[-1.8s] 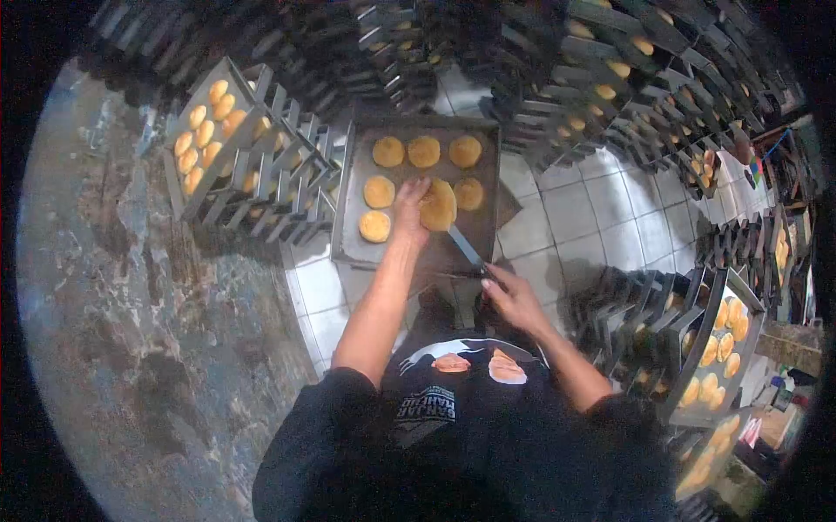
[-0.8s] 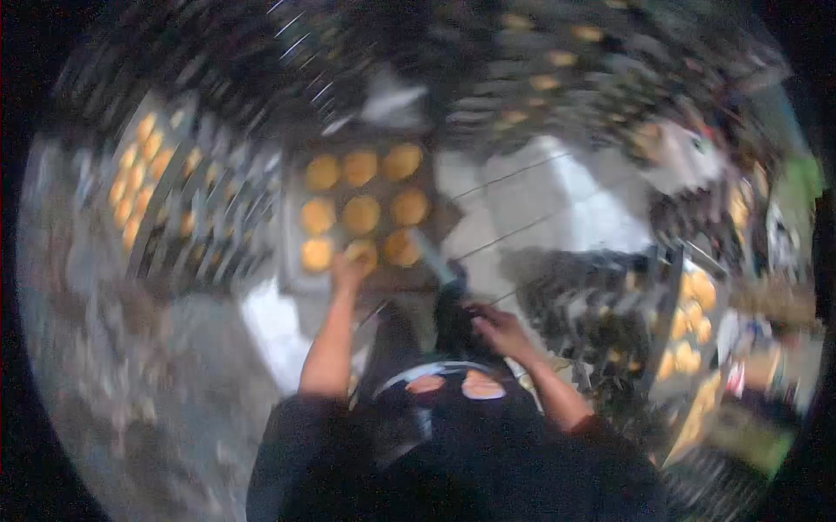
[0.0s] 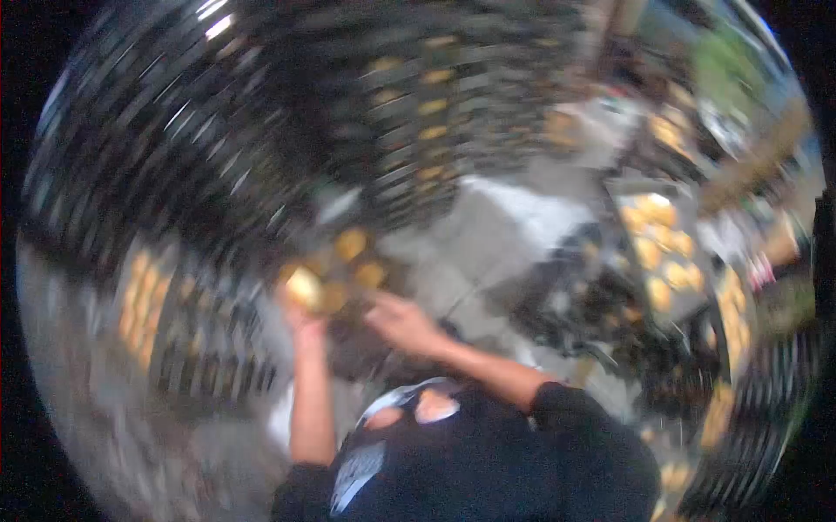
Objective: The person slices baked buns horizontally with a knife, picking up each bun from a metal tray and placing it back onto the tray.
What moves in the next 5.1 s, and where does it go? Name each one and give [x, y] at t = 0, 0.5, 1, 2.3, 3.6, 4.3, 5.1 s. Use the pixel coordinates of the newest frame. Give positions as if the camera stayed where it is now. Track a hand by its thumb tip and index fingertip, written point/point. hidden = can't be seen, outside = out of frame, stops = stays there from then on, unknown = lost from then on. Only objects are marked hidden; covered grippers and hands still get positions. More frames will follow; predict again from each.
long knife with black handle: [350, 292] [313, 300] [306, 286] [340, 313] [412, 330] [300, 320] [312, 322]
round golden bun: [303, 287] [287, 298] [300, 295] [316, 306] [346, 336] stops
round golden bun: [304, 341] [304, 341] [304, 341] [304, 341] [307, 338] [270, 331] [277, 321]
left hand: [280, 289]/[297, 273] [260, 294]/[274, 286] [269, 290]/[281, 285] [290, 288]/[296, 291] [294, 334]/[282, 343] [242, 333]/[256, 321] [249, 319]/[261, 314]
right hand: [372, 316]/[369, 296] [354, 327]/[348, 308] [345, 311]/[340, 295] [377, 328]/[366, 315] [448, 347]/[445, 342] [338, 336]/[329, 324] [357, 341]/[346, 324]

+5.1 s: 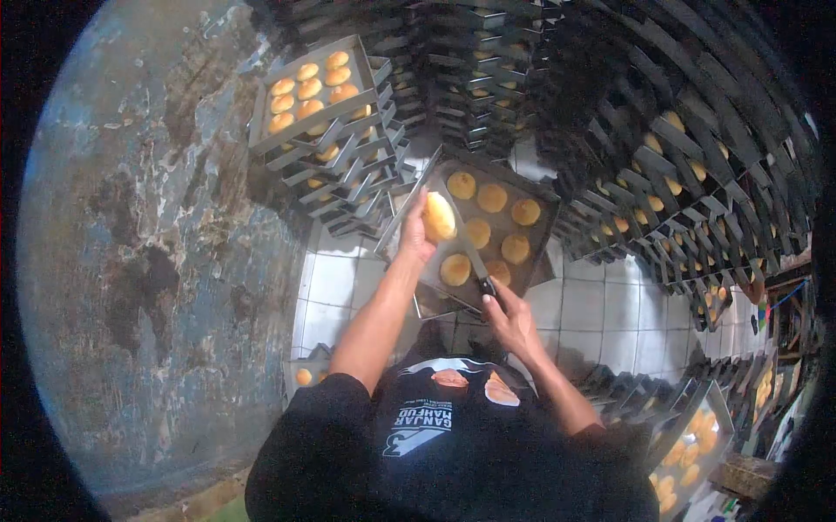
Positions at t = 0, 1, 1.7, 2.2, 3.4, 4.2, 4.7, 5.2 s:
long knife with black handle: [470, 248] [478, 256] [447, 270] [477, 312] [468, 219] [482, 224] [481, 248] [478, 252]
round golden bun: [439, 215] [467, 234] [436, 238] [420, 249] stops
round golden bun: [439, 213] [439, 213] [439, 213] [439, 213] [428, 191] [450, 205] [446, 209] [461, 226]
left hand: [419, 190]/[431, 196] [458, 208]/[464, 212] [416, 212]/[430, 221] [420, 222]/[415, 229] [404, 167]/[423, 171] [433, 176]/[442, 183] [432, 179]/[444, 188] [445, 195]/[456, 202]
right hand: [489, 299]/[491, 277] [482, 274]/[484, 257] [458, 293]/[461, 282] [495, 349]/[493, 344] [496, 277]/[495, 257] [504, 269]/[502, 251] [502, 288]/[500, 268] [490, 278]/[489, 260]

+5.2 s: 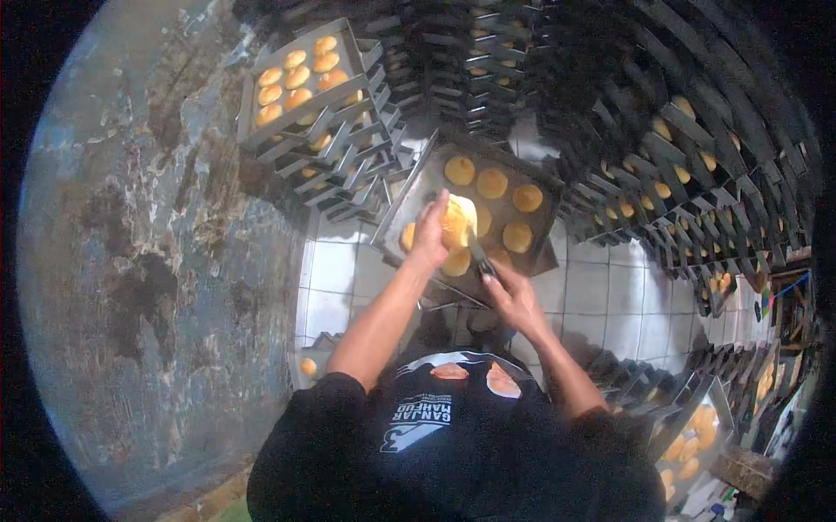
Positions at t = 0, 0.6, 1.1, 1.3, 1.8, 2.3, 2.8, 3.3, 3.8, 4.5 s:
long knife with black handle: [477, 251] [447, 248] [495, 291] [510, 283] [518, 229] [487, 228] [496, 234] [507, 227] [501, 233] [497, 219]
round golden bun: [458, 221] [436, 223] [425, 212] stops
round golden bun: [481, 221] [481, 221] [481, 221] [478, 223] [473, 210] [445, 190] [458, 206] [484, 217] [466, 198] [477, 206]
left hand: [441, 190]/[452, 195] [410, 192]/[428, 201] [470, 202]/[459, 196] [487, 216]/[476, 197] [463, 187]/[468, 188] [420, 164]/[440, 169] [442, 176]/[450, 178] [465, 185]/[475, 192] [442, 166]/[463, 174] [453, 174]/[472, 184]
right hand: [489, 279]/[489, 258] [454, 267]/[455, 256] [505, 333]/[505, 329] [514, 333]/[514, 327] [528, 288]/[527, 276] [512, 290]/[513, 268] [522, 296]/[524, 274] [517, 277]/[521, 255] [516, 289]/[520, 266] [503, 260]/[508, 242]

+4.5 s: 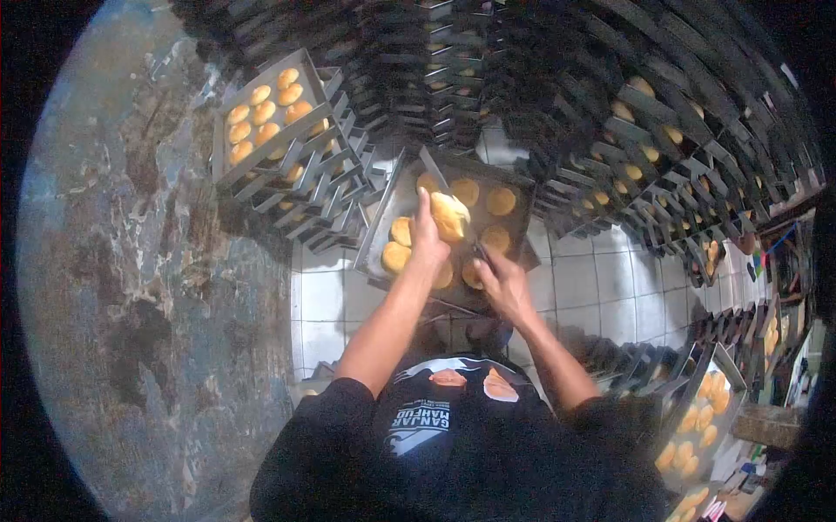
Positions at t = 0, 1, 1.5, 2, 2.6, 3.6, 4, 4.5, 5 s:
long knife with black handle: [468, 226] [470, 251] [459, 251] [516, 296] [539, 247] [458, 205] [466, 199] [476, 223] [481, 239]
round golden bun: [449, 217] [451, 224] [455, 231] [444, 232] stops
round golden bun: [495, 240] [495, 240] [495, 240] [495, 240] [501, 240] [428, 199] [447, 204] [441, 203] [449, 212]
left hand: [420, 189]/[441, 196] [422, 201]/[439, 206] [425, 211]/[442, 213] [449, 204]/[442, 208] [506, 240]/[493, 226] [405, 173]/[423, 179] [428, 176]/[443, 184] stops
right hand: [479, 264]/[482, 246] [483, 280]/[484, 265] [470, 261]/[471, 252] [526, 336]/[525, 333] [548, 287]/[546, 276] [484, 257]/[483, 242] [488, 244]/[488, 232] [499, 266]/[495, 252] [498, 275]/[497, 264]

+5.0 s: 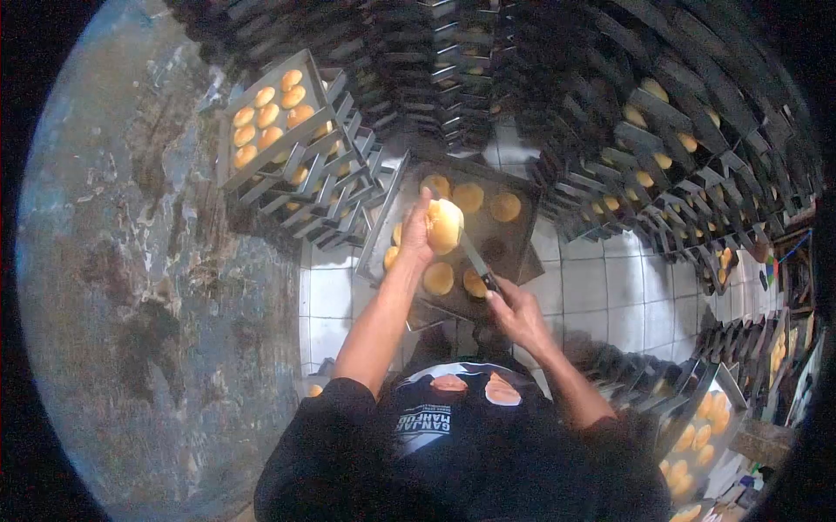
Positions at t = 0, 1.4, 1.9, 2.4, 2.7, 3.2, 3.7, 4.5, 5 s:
long knife with black handle: [474, 256] [532, 323] [556, 302] [487, 197] [421, 216] [427, 225] [451, 243] [472, 248] [485, 258]
round golden bun: [444, 226] [494, 249] stops
round golden bun: [504, 206] [504, 206] [510, 207] [448, 194] [390, 198] [399, 207] [413, 212] [447, 223] [463, 223]
left hand: [421, 190]/[438, 199] [483, 217]/[480, 230] [519, 203]/[500, 200] [425, 175]/[443, 178] [361, 185]/[382, 184] [378, 191]/[395, 189] [399, 190]/[409, 192] [440, 195]/[440, 197] [460, 197]/[462, 201]
right hand: [490, 294]/[490, 281] [548, 368]/[545, 361] [563, 345]/[560, 341] [504, 254]/[503, 240] [448, 268]/[451, 245] [450, 274]/[455, 252] [475, 291]/[477, 268] [486, 279]/[488, 262] [500, 289]/[502, 275]

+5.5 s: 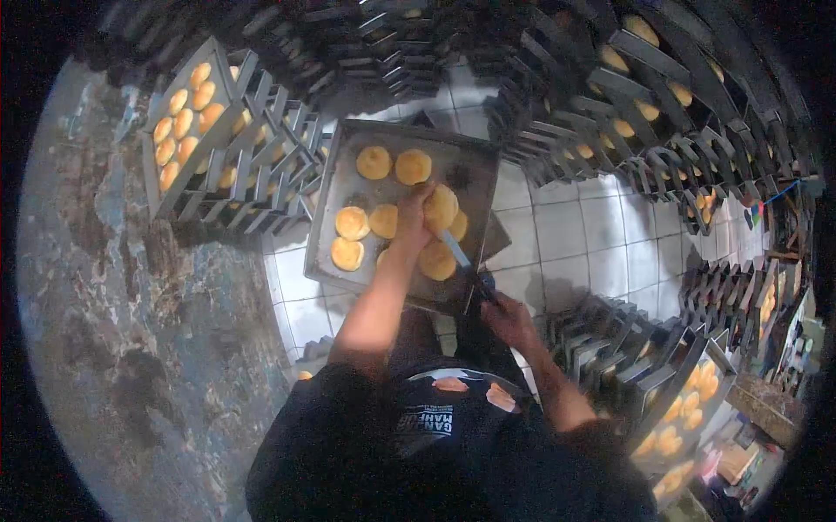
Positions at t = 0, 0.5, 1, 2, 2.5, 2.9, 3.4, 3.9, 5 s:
long knife with black handle: [462, 261] [513, 292] [481, 219] [378, 257] [404, 264] [418, 267] [436, 255] [491, 287] [368, 231]
round golden bun: [440, 207] [464, 180] stops
round golden bun: [413, 166] [416, 165] [416, 179] [333, 221] [364, 218] [376, 221] [408, 220] [417, 173] [394, 202]
round golden bun: [374, 162] [374, 162] [374, 162] [374, 162] [374, 162] [374, 162] [374, 162] [374, 162] [318, 219]
left hand: [428, 183]/[435, 181] [420, 155]/[409, 148] [416, 175]/[400, 163] [302, 200]/[329, 192] [342, 197]/[357, 193] [362, 193]/[371, 192] [399, 192]/[404, 194] [390, 153]/[392, 157] [288, 206]/[316, 196]
right hand: [483, 304]/[485, 290] [529, 342]/[529, 336] [502, 291]/[500, 274] [418, 321]/[419, 291] [432, 318]/[436, 286] [451, 317]/[450, 296] [455, 289]/[457, 267] [510, 334]/[506, 331] [407, 294]/[407, 272]

